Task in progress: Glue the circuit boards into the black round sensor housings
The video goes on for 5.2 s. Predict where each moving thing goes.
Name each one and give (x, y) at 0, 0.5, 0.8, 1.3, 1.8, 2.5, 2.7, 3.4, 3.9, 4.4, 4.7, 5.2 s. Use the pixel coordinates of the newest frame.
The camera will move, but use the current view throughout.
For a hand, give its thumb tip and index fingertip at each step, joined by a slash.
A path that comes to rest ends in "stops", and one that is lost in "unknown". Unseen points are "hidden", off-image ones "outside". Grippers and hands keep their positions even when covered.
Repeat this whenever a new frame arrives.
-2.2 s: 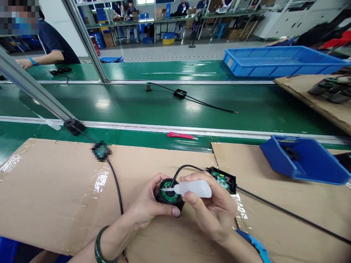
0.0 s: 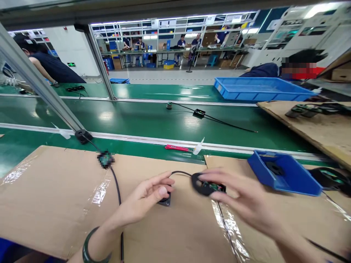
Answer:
black round sensor housing with cable and circuit box: (164, 196) (160, 193) (162, 192) (164, 199) (166, 199) (165, 197) (165, 198) (165, 199) (167, 200) (170, 209) (168, 210) (166, 208)
black round slotted cap: (204, 183) (144, 182) (152, 184) (156, 197) (164, 198) (164, 196) (164, 197) (166, 200) (167, 200) (170, 210) (168, 212) (167, 209)
left hand: (167, 190)/(172, 175) (151, 183)/(153, 171) (159, 189)/(160, 173) (163, 209)/(160, 186) (171, 206)/(166, 192) (172, 204)/(170, 197) (171, 203)/(169, 198) (169, 207)/(170, 198) (170, 209)/(174, 199) (169, 201)/(174, 186) (167, 203)/(172, 187) (171, 200)/(170, 188)
right hand: (216, 188)/(207, 176) (169, 181)/(165, 174) (176, 191)/(174, 190) (178, 193)/(177, 197) (178, 191)/(176, 195) (178, 191)/(176, 196) (178, 192)/(176, 196) (182, 190)/(178, 191) (174, 201)/(165, 190) (171, 208)/(163, 192) (170, 209)/(161, 192) (170, 207)/(159, 193)

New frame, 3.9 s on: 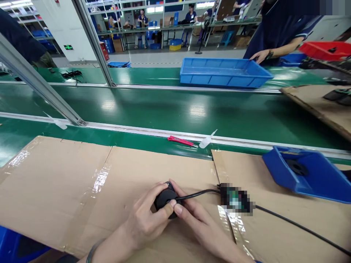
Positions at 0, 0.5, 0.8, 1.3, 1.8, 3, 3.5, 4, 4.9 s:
black round sensor housing with cable and circuit box: (166, 200) (169, 209) (167, 210) (165, 208) (167, 219) (164, 219) (160, 219) (163, 220) (165, 218)
black round slotted cap: (166, 201) (169, 211) (167, 213) (166, 210) (169, 224) (164, 222) stops
left hand: (170, 211)/(175, 202) (169, 202)/(176, 184) (167, 203)/(173, 185) (171, 199)/(171, 185) (181, 223)/(175, 204) (164, 199)/(166, 207) (171, 237)/(168, 211) (168, 216)/(174, 210) (169, 204)/(164, 216)
right hand: (175, 204)/(165, 187) (171, 211)/(163, 189) (169, 212)/(161, 189) (170, 211)/(159, 191) (176, 221)/(161, 206) (163, 222)/(156, 215) (166, 225)/(159, 213) (164, 219)/(157, 212) (164, 217)/(158, 216)

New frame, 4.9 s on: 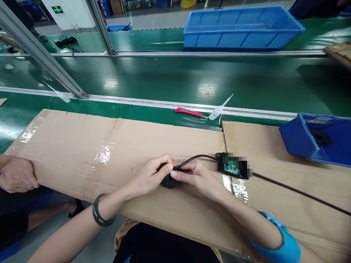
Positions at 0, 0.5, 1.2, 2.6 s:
black round sensor housing with cable and circuit box: (169, 176) (168, 176) (165, 178) (158, 169)
black round slotted cap: (169, 178) (168, 177) (165, 179) (158, 167)
left hand: (173, 164)/(169, 174) (174, 163)/(172, 172) (167, 160)/(179, 170) (164, 173)/(164, 158)
right hand: (169, 173)/(162, 174) (168, 181)/(162, 171) (162, 176)/(157, 167) (180, 190)/(171, 192)

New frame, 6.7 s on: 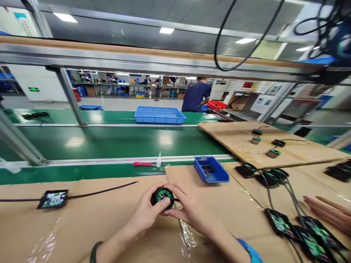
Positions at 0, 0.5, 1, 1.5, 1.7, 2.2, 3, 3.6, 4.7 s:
white glue squeeze bottle: (159, 161) (159, 161) (159, 161) (158, 179) (162, 198) (158, 191) (141, 196) (139, 196) (138, 198)
black round sensor housing with cable and circuit box: (163, 199) (133, 214) (126, 215) (129, 210) (130, 211) stops
left hand: (172, 197)/(168, 183) (141, 220)/(142, 207) (132, 198)/(134, 208) (134, 225)/(136, 199) (134, 226)/(137, 199) (133, 221)/(138, 199) stops
right hand: (163, 213)/(161, 188) (190, 221)/(191, 216) (161, 166)/(164, 164) (160, 178)/(159, 171) (165, 198)/(165, 197) (161, 189)/(158, 192) (140, 202)/(140, 199) (140, 201)/(139, 200) (140, 206)/(137, 200)

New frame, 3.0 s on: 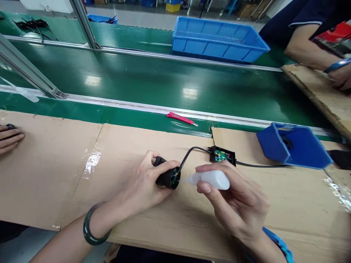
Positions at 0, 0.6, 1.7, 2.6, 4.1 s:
white glue squeeze bottle: (211, 180) (208, 178) (206, 181) (228, 179) hidden
left hand: (170, 184)/(180, 164) (171, 184)/(179, 164) (169, 184)/(179, 164) (172, 185)/(178, 164) (185, 200)/(177, 167)
right hand: (198, 180)/(198, 176) (197, 177)/(197, 177) (194, 181)/(192, 176) (226, 178)/(214, 170) unknown

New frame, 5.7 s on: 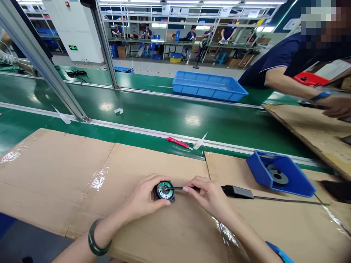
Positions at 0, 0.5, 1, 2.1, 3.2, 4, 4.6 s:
black round sensor housing with cable and circuit box: (164, 191) (166, 190) (166, 193) (168, 188) (170, 187) (173, 188) (180, 187)
black round slotted cap: hidden hidden hidden (166, 186) (170, 187) (170, 187) (181, 188)
left hand: (170, 204)/(173, 182) (167, 199)/(174, 180) (169, 209)/(174, 195) (163, 194)/(173, 188) (164, 191)/(176, 193) (172, 199)/(177, 195) (187, 203)/(183, 171)
right hand: (185, 185)/(188, 192) (259, 156)/(265, 166) unknown

